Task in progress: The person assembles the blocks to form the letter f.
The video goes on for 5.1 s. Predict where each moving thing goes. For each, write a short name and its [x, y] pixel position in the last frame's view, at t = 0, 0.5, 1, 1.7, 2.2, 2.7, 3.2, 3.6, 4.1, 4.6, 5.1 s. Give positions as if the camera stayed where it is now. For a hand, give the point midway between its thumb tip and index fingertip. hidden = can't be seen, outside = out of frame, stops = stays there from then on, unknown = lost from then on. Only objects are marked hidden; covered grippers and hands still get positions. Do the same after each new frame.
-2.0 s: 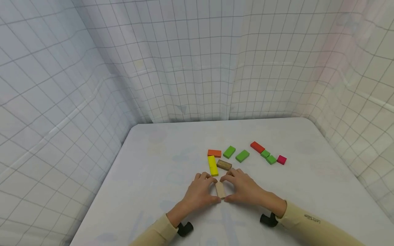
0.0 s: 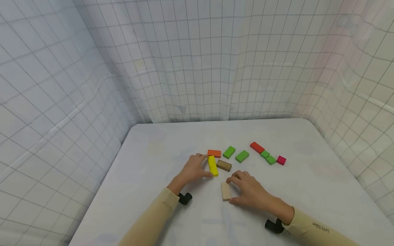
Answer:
yellow block: [213, 166] [213, 166] [213, 166] [215, 166] [220, 168] [224, 171] stops
left hand: [205, 166] [206, 166] [207, 166] [209, 166] [214, 168] [217, 171] [218, 172] [217, 172] [217, 173] [218, 179] [219, 182]

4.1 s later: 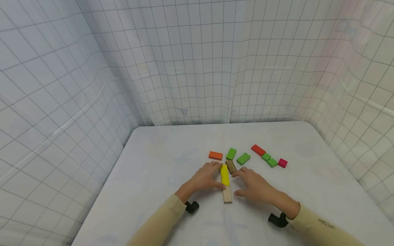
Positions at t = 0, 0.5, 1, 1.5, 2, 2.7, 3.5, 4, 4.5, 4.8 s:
brown wooden block: [231, 167] [231, 167] [231, 166] [231, 166] [231, 163] [226, 158] stops
left hand: [218, 175] [219, 181] [220, 183] unknown
right hand: [226, 186] [226, 168] [224, 166] [225, 167] [225, 164] [220, 159] stops

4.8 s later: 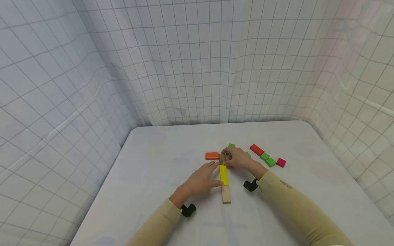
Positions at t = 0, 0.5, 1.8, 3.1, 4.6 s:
left hand: [215, 172] [205, 156] [207, 157] [207, 159] [213, 165]
right hand: [216, 159] [216, 159] [216, 159] [216, 159] [223, 147]

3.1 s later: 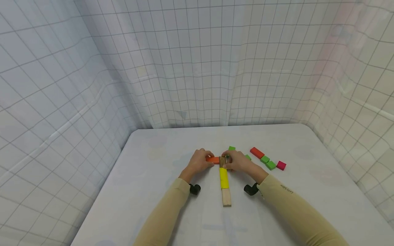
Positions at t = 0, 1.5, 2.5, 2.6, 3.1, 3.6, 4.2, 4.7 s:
green rectangular block: [231, 149] [231, 149] [232, 151] [231, 151] [231, 153] [231, 155] [232, 157] [233, 158]
left hand: [207, 161] [213, 168] [219, 176] unknown
right hand: [216, 162] [223, 149] [223, 151] [223, 151] [224, 150] [224, 150] [227, 153] [228, 157]

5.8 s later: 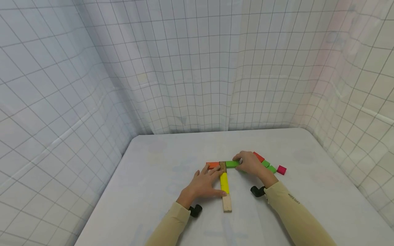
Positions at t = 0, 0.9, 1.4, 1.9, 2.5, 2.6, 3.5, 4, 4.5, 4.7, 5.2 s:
green rectangular block: [241, 167] [241, 167] [247, 168] [247, 167] [250, 169] [249, 169] [247, 168] [244, 160] [238, 153] [236, 151] [226, 151]
right hand: [228, 165] [235, 161] [240, 165] [240, 168] [243, 170] [244, 169] [240, 165] [237, 159] [232, 151] [229, 149] [220, 150]

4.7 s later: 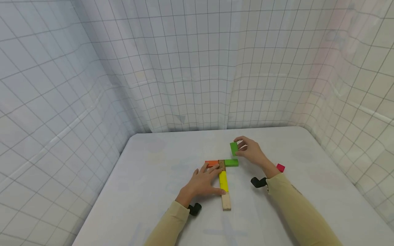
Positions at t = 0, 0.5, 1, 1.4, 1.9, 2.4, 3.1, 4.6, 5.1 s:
green rectangular block: [235, 149] [225, 150] [221, 152] stops
right hand: [228, 147] [219, 148] [215, 150] [213, 153] [214, 153] [216, 151] [232, 144] [247, 153] [246, 153]

